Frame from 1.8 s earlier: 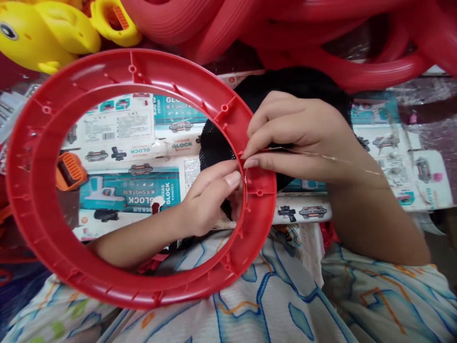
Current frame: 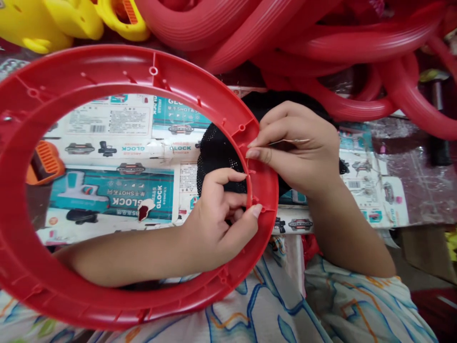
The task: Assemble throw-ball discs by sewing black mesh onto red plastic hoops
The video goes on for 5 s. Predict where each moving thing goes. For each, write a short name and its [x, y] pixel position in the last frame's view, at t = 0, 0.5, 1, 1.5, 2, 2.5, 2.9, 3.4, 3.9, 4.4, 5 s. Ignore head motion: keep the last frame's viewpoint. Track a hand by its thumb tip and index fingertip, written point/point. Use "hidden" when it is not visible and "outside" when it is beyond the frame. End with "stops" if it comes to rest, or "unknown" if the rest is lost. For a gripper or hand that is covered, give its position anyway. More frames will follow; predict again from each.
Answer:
red plastic hoop half: [123, 186] [131, 201] [135, 204] [140, 208] [141, 206] [136, 203] [137, 199] [145, 199] [153, 202] [143, 190] [90, 141]
thin copper wire light string: [286, 141] [289, 131] [296, 128] [291, 127] [300, 122] [295, 123] [297, 119] [291, 120] [294, 122] [305, 115] [278, 116]
left hand: [259, 209]/[245, 183] [261, 212]/[269, 202] [267, 216]/[280, 211] [270, 222]/[280, 214] [268, 219]/[279, 209] [264, 216]/[278, 205] [270, 220]/[284, 207] [271, 219]/[284, 204] [267, 222]/[278, 195] [276, 215]/[280, 204] [254, 179]/[260, 168]
right hand: [246, 146]/[251, 150] [251, 141]/[260, 139] [251, 135]/[260, 134] [254, 143]/[263, 144] [261, 138]/[272, 137] [278, 124]/[284, 128] [260, 125]/[272, 129] [253, 122]/[262, 129] [251, 117]/[261, 132] [284, 110]/[285, 120] [248, 169]/[250, 169]

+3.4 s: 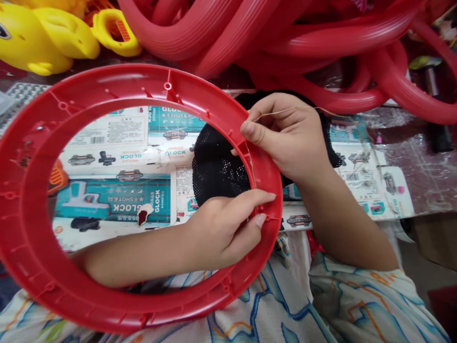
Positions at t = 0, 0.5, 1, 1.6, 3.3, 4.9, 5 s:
red plastic hoop half: [134, 198] [143, 200] [131, 188] [85, 149] [132, 183] [146, 177] [148, 172]
thin copper wire light string: [271, 114] [275, 116] [283, 108] [263, 112] [286, 178] [284, 162] [285, 165]
left hand: [263, 214]/[276, 198] [261, 218]/[268, 189] [268, 209]/[272, 199] [247, 176]/[252, 165] [246, 182]/[242, 186] [241, 192]/[247, 193] [241, 192]/[245, 192]
right hand: [232, 118]/[248, 126] [230, 113]/[247, 129] [256, 103]/[266, 114] [238, 166]/[240, 166] unknown

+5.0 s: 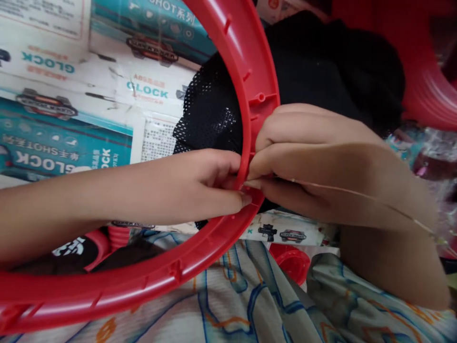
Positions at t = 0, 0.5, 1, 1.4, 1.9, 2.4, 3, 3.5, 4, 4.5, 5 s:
red plastic hoop half: [71, 119] [67, 98] [82, 117] [89, 137] [82, 137] [78, 138] [68, 164] [78, 179] [55, 159] [49, 137] [58, 130]
thin copper wire light string: [336, 189] [330, 177] [307, 161] [325, 170] [323, 161] [323, 125] [328, 120] [341, 119] [346, 151] [324, 213] [330, 200]
left hand: [243, 197]/[248, 195] [234, 194]/[245, 190] [254, 194]/[252, 199] [255, 201]/[249, 198] [249, 201]/[249, 200] [249, 198]/[249, 197] [259, 189]/[253, 197] [272, 181]/[259, 193] [251, 201]/[261, 190] [260, 189]/[261, 187] [261, 183]/[254, 192]

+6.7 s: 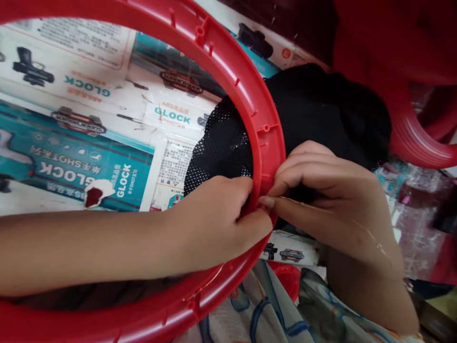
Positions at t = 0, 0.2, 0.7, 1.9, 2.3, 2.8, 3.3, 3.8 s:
red plastic hoop half: [96, 152] [99, 152] [103, 153] [106, 144] [102, 145] [101, 144] [107, 143] [102, 149]
thin copper wire light string: [350, 219] [348, 218] [343, 216] [335, 219] [355, 237] [340, 247] [344, 247] [344, 188]
left hand: [262, 206]/[248, 216] [259, 208]/[246, 216] [255, 210]/[251, 215] [261, 212]/[248, 214] [262, 210]/[248, 214] [258, 213]/[247, 217] [256, 213]/[245, 217] [253, 210]/[243, 213]
right hand: [258, 195]/[276, 208] [260, 193]/[274, 206] [261, 195]/[267, 204] [272, 193]/[276, 207] [271, 193]/[278, 211] [273, 180]/[271, 194] [274, 178]/[273, 200] [274, 175]/[278, 183]

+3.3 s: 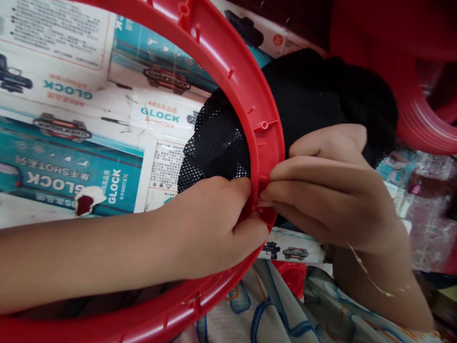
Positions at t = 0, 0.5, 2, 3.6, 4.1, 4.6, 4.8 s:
red plastic hoop half: [89, 148] [83, 154] [70, 203] [50, 176] [52, 191] [49, 186] [52, 183]
thin copper wire light string: [348, 246] [347, 182] [323, 164] [260, 127] [268, 127] [272, 124] [269, 123]
left hand: [254, 212]/[243, 217] [251, 209]/[240, 213] [254, 200]/[265, 159] [259, 184]/[260, 153] [254, 188]/[254, 162] [248, 189]/[258, 157] [249, 189]/[257, 156]
right hand: [270, 174]/[270, 197] [269, 171]/[273, 180] [268, 139]/[269, 141] [221, 259]/[219, 250] [222, 238]/[232, 228] [235, 269]/[226, 270] [237, 265]/[229, 266]

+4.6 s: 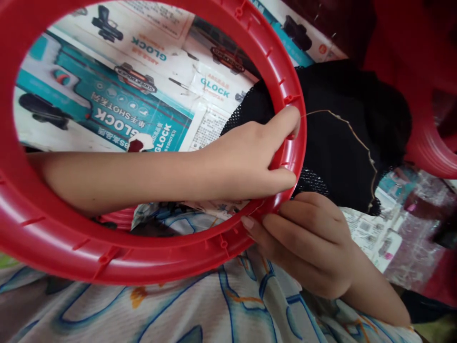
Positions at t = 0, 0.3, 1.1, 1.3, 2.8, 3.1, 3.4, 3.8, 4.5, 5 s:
red plastic hoop half: [136, 122] [136, 121] [134, 120] [133, 118] [128, 114] [132, 107] [136, 99] [123, 83] [123, 64] [145, 87]
thin copper wire light string: [321, 111] [318, 111] [318, 111] [317, 111] [319, 108] [321, 109] [322, 110] [322, 108] [357, 122] [384, 180]
left hand: [279, 167]/[292, 143] [282, 167]/[292, 142] [281, 166]/[292, 142] [282, 167]/[292, 143] [274, 163]/[287, 139] [271, 164]/[285, 139] [269, 164]/[287, 136] [271, 160]/[291, 134] [273, 192]/[318, 126] [278, 215]/[304, 190]
right hand: [259, 228]/[252, 227] [258, 228]/[254, 226] [260, 225]/[252, 223] [263, 222]/[254, 220] [257, 220]/[249, 213] [253, 218]/[246, 213] [250, 214]/[243, 210] [248, 208]/[243, 206] [334, 159]/[354, 122] [346, 161]/[350, 163]

